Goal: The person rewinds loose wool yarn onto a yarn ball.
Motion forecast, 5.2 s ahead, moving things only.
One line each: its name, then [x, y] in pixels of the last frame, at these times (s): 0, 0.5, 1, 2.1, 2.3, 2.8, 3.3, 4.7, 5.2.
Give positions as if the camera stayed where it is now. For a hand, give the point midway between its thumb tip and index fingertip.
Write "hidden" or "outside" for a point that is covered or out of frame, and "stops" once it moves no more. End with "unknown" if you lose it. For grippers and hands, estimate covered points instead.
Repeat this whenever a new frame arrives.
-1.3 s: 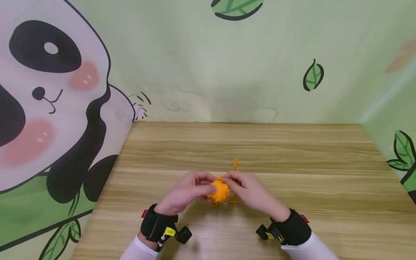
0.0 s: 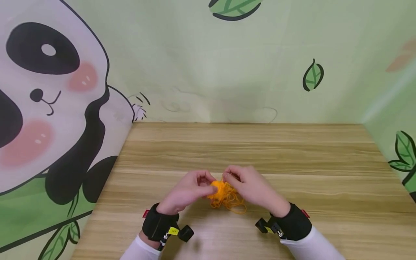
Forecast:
orange yarn ball: [218, 191] [214, 171] [218, 192] [216, 171] [218, 178] [217, 181] [213, 169] [211, 169] [216, 194]
left hand: [214, 183] [208, 167] [213, 184] [211, 167] [213, 172] [213, 176] [208, 165] [205, 166] [209, 187]
right hand: [220, 175] [213, 193] [220, 175] [214, 186] [216, 181] [221, 170] [214, 189] [213, 190] [220, 177]

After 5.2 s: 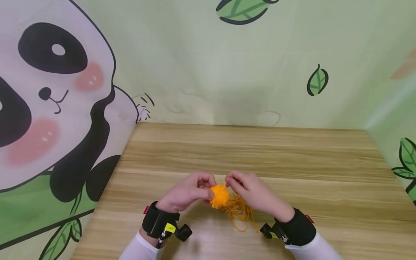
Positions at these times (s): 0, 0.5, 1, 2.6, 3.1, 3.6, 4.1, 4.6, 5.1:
orange yarn ball: [218, 196] [214, 179] [211, 174] [216, 187] [214, 181] [207, 166] [219, 196] [212, 173] [217, 182]
left hand: [212, 189] [210, 176] [206, 171] [209, 182] [210, 178] [202, 165] [212, 190] [208, 170] [210, 177]
right hand: [223, 179] [220, 184] [215, 198] [220, 186] [216, 183] [213, 197] [221, 178] [217, 190] [219, 189]

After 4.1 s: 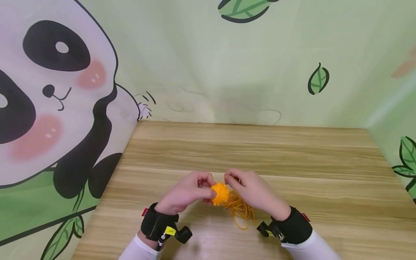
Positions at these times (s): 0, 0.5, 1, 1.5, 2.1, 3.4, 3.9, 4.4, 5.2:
orange yarn ball: [220, 194] [213, 170] [218, 180] [221, 187] [219, 172] [221, 175] [222, 180] [223, 174] [217, 168]
left hand: [213, 187] [209, 168] [211, 175] [215, 182] [216, 166] [214, 170] [218, 176] [215, 168] [213, 163]
right hand: [222, 176] [218, 187] [220, 187] [227, 172] [218, 194] [223, 184] [226, 178] [222, 190] [223, 184]

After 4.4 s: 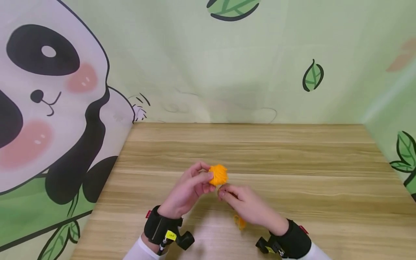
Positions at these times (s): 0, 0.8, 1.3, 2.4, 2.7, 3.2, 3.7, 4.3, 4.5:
orange yarn ball: [218, 175] [212, 169] [218, 187] [214, 171] [221, 195] [211, 171] [215, 191] [211, 174] [208, 167]
left hand: [210, 169] [207, 164] [211, 177] [207, 165] [214, 184] [207, 166] [210, 181] [208, 168] [203, 161]
right hand: [217, 191] [217, 185] [219, 188] [219, 189] [224, 177] [219, 188] [219, 187] [221, 188] [218, 197]

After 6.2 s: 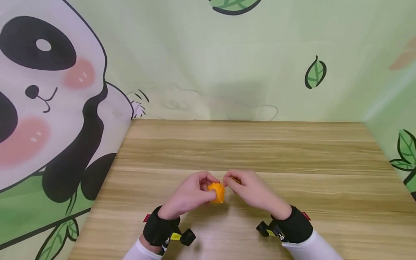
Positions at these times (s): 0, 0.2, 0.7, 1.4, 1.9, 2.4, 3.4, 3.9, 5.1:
orange yarn ball: [216, 193] [214, 181] [218, 175] [225, 190] [220, 172] [224, 190] [222, 186] [222, 179] [217, 165]
left hand: [215, 185] [213, 175] [218, 168] [222, 181] [216, 165] [221, 182] [220, 180] [218, 172] [213, 160]
right hand: [220, 179] [218, 178] [220, 176] [226, 174] [220, 188] [225, 177] [222, 177] [218, 187] [219, 180]

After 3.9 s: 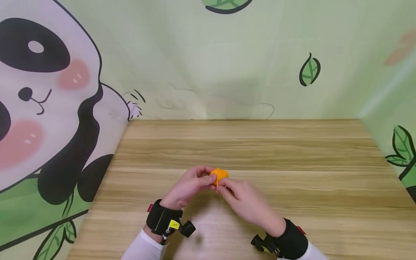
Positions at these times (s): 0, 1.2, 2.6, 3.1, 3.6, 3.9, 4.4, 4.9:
orange yarn ball: [219, 178] [213, 164] [220, 186] [214, 168] [217, 175] [220, 195] [216, 170] [215, 175]
left hand: [215, 171] [210, 159] [215, 177] [210, 163] [216, 169] [220, 181] [213, 165] [213, 164]
right hand: [214, 186] [215, 179] [220, 177] [215, 184] [219, 188] [222, 179] [215, 191] [219, 179]

